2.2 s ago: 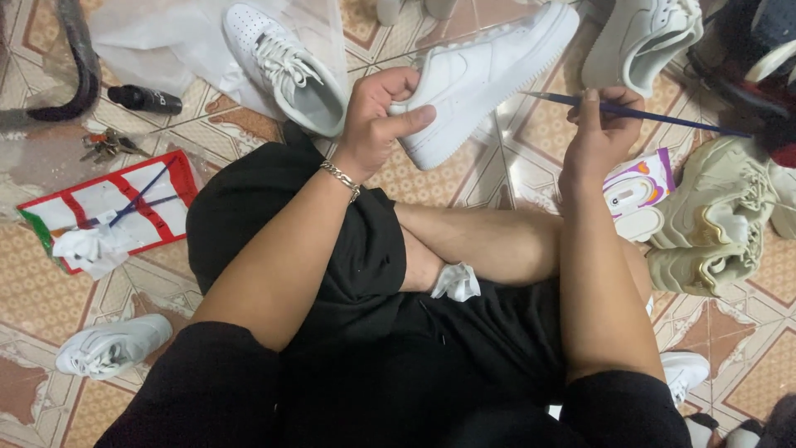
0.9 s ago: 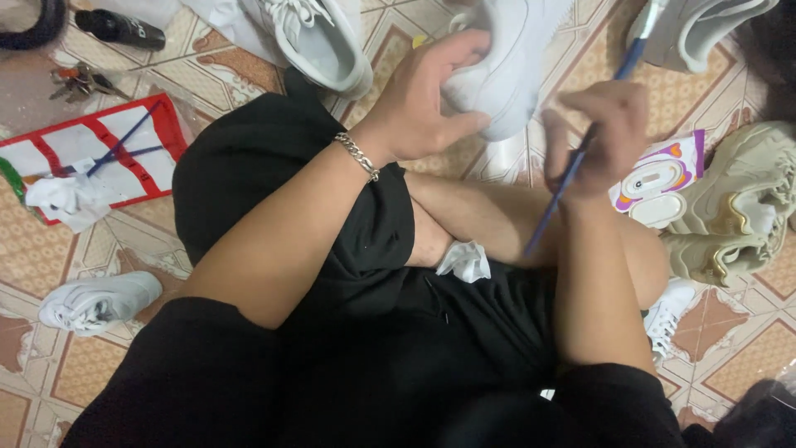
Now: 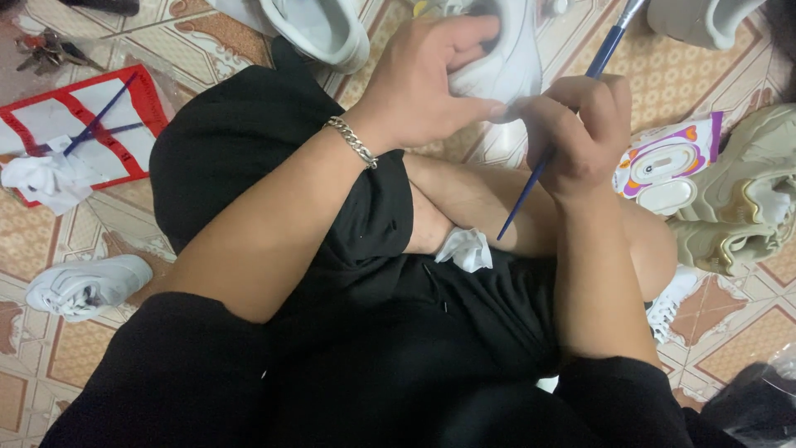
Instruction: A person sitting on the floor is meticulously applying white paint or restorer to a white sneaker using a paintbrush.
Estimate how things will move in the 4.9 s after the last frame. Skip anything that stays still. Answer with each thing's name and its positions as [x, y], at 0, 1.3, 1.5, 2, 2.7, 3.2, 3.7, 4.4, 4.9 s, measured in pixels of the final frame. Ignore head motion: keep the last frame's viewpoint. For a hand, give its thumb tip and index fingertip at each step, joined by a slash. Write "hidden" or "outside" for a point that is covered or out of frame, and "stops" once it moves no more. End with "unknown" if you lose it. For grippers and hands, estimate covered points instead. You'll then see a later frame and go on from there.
white low-top sneaker: [504, 37] [502, 31] [501, 33] [505, 38] [554, 26] [689, 82] [675, 93] outside [526, 2]
blue-handled paintbrush: [575, 109] [562, 101] [555, 105] [559, 115] [630, 107] [675, 114] [651, 122] [728, 108] [716, 45]
left hand: [491, 109]/[498, 35] [483, 114]/[502, 45] [483, 118]/[496, 64] [486, 125]/[500, 57] [491, 139]/[521, 84] [514, 93]/[516, 113] [525, 139]/[507, 142] [504, 80]/[493, 59] [487, 62]/[475, 60]
right hand: [525, 108]/[522, 100] [523, 97]/[519, 94] [517, 99]/[514, 93] [529, 105]/[528, 101] [621, 72]/[630, 42] [696, 122]/[709, 45] [666, 145]/[716, 41] outside/[725, 27] [681, 11]/[699, 16]

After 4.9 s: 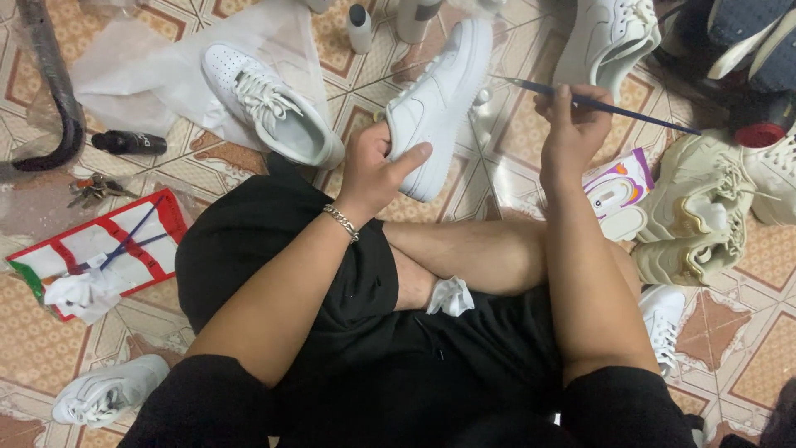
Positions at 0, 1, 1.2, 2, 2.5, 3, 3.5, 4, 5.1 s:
white low-top sneaker: [438, 107] [474, 113] [478, 112] [461, 112] [466, 115] [463, 122] [407, 91] [419, 113] [421, 118]
blue-handled paintbrush: [597, 106] [512, 141] [526, 146] [528, 144] [512, 136] [512, 143] [584, 94] [567, 107] [591, 108]
left hand: [422, 150]/[414, 150] [452, 181]/[418, 202] [453, 179]/[410, 207] [436, 179]/[427, 174] [445, 188]/[432, 189] [447, 182]/[406, 204] [399, 137]/[395, 137] [408, 140]/[398, 159] [408, 140]/[402, 153]
right hand: [562, 89]/[577, 90] [496, 129]/[497, 90] [510, 119]/[493, 109] [498, 132]/[518, 82] [494, 119]/[502, 85] [497, 112]/[489, 111] [567, 85]/[560, 83] [524, 100]/[534, 99] [544, 94]/[559, 94]

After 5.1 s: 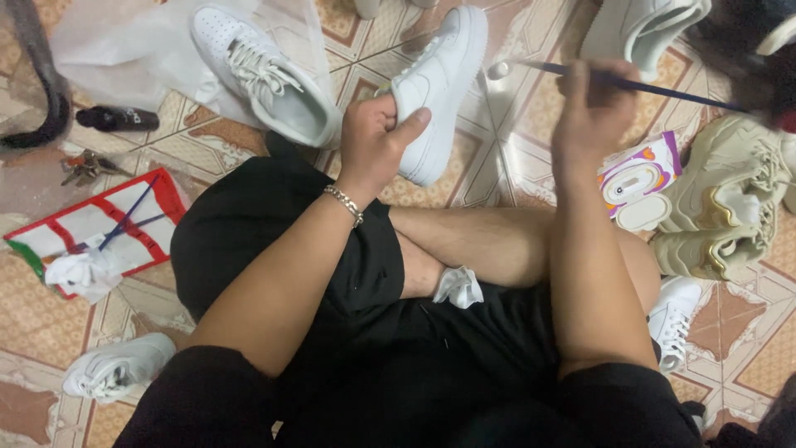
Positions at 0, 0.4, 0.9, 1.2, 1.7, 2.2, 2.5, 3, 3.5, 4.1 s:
blue-handled paintbrush: [628, 85] [616, 114] [566, 148] [571, 163] [561, 231] [576, 187] [571, 188] [576, 168] [570, 181] [581, 165]
left hand: [422, 116]/[415, 131] [416, 104]/[398, 129] [414, 109]/[391, 133] [415, 110]/[394, 135] [413, 109]/[394, 133] [413, 110]/[389, 135] [415, 110]/[386, 135] [414, 113]/[393, 139] [415, 116]/[399, 140] [417, 120]/[397, 144]
right hand: [576, 67]/[594, 67] [563, 111]/[599, 93] [494, 147]/[523, 143] [496, 155]/[525, 153] [472, 181]/[491, 188] [491, 157]/[517, 162] [482, 162]/[509, 166] [505, 144]/[533, 149] [499, 155]/[529, 159] [519, 140]/[548, 147]

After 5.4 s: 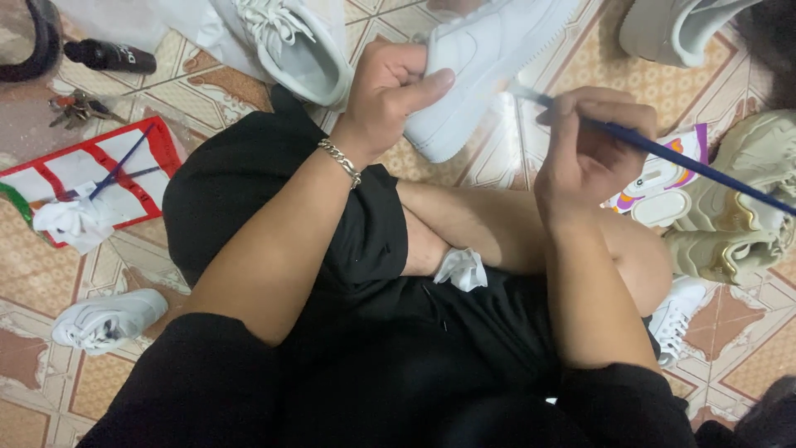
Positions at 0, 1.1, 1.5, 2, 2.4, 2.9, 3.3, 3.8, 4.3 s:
white low-top sneaker: [485, 62] [481, 55] [480, 56] [477, 55] [479, 53] [465, 57] [464, 58] [453, 49] [456, 51]
blue-handled paintbrush: [653, 148] [639, 167] [624, 173] [606, 175] [701, 119] [636, 67] [629, 68] [681, 84] [634, 132]
left hand: [446, 78]/[406, 104] [442, 74]/[424, 100] [440, 75]/[432, 99] [439, 72]/[427, 98] [441, 72]/[422, 100] [431, 64]/[423, 95] [431, 63]/[421, 98] [425, 52]/[419, 87] [427, 56]/[402, 93]
right hand: [563, 106]/[595, 115] [552, 123]/[584, 133] [529, 139]/[563, 146] [519, 149]/[549, 156] [644, 66]/[665, 77] [576, 49]/[587, 48] [568, 53]/[581, 48] [620, 57]/[646, 61] [552, 111]/[581, 114]

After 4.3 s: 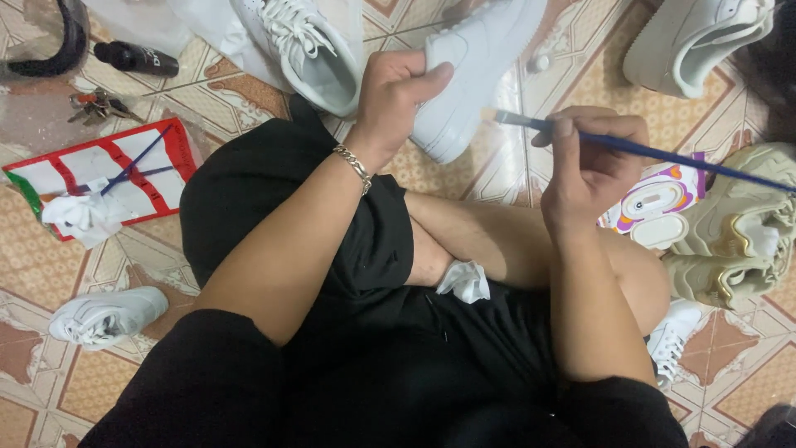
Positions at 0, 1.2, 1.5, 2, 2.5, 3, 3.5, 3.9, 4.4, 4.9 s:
white low-top sneaker: [473, 67] [479, 65] [486, 66] [489, 64] [482, 61] [479, 59] [479, 59] [481, 61] [489, 67] [497, 73]
blue-handled paintbrush: [641, 151] [632, 197] [654, 162] [653, 161] [652, 164] [643, 175] [636, 185] [646, 186] [637, 183] [623, 245]
left hand: [444, 70]/[418, 103] [449, 75]/[431, 104] [452, 80]/[425, 109] [454, 80]/[431, 108] [448, 75]/[421, 107] [445, 71]/[424, 105] [447, 71]/[425, 104] [448, 74]/[424, 106] [452, 85]/[432, 112] [454, 93]/[431, 116]
right hand: [562, 127]/[590, 131] [538, 161]/[566, 165] [570, 126]/[600, 132] [584, 129]/[612, 136] [575, 134]/[605, 141] [563, 142]/[593, 149] [551, 155]/[578, 161] [554, 152]/[582, 159] [567, 158]/[600, 164] [530, 182]/[554, 191]

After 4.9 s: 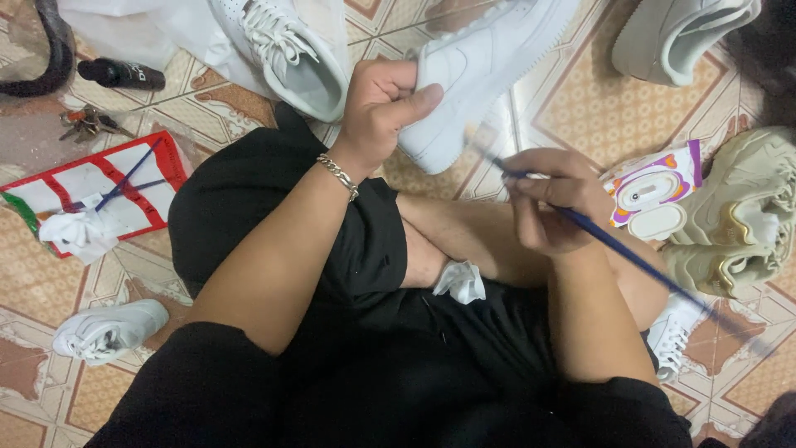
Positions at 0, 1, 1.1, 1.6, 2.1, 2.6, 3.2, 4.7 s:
white low-top sneaker: [478, 72] [480, 73] [477, 72] [474, 71] [480, 75] [465, 75] stops
blue-handled paintbrush: [612, 241] [648, 193] [654, 189] [664, 156] [638, 82] [627, 77] [634, 138] [578, 191]
left hand: [435, 94]/[414, 118] [437, 94]/[418, 118] [436, 93]/[424, 117] [443, 87]/[423, 116] [443, 98]/[431, 101] [433, 79]/[426, 93] [430, 77]/[420, 98] [431, 78]/[420, 98]
right hand: [517, 181]/[541, 189] [569, 128]/[596, 141] [575, 128]/[604, 141] [592, 111]/[620, 120] [576, 64]/[586, 61] [577, 60]/[588, 57] [552, 102]/[579, 106] [505, 132]/[513, 142]

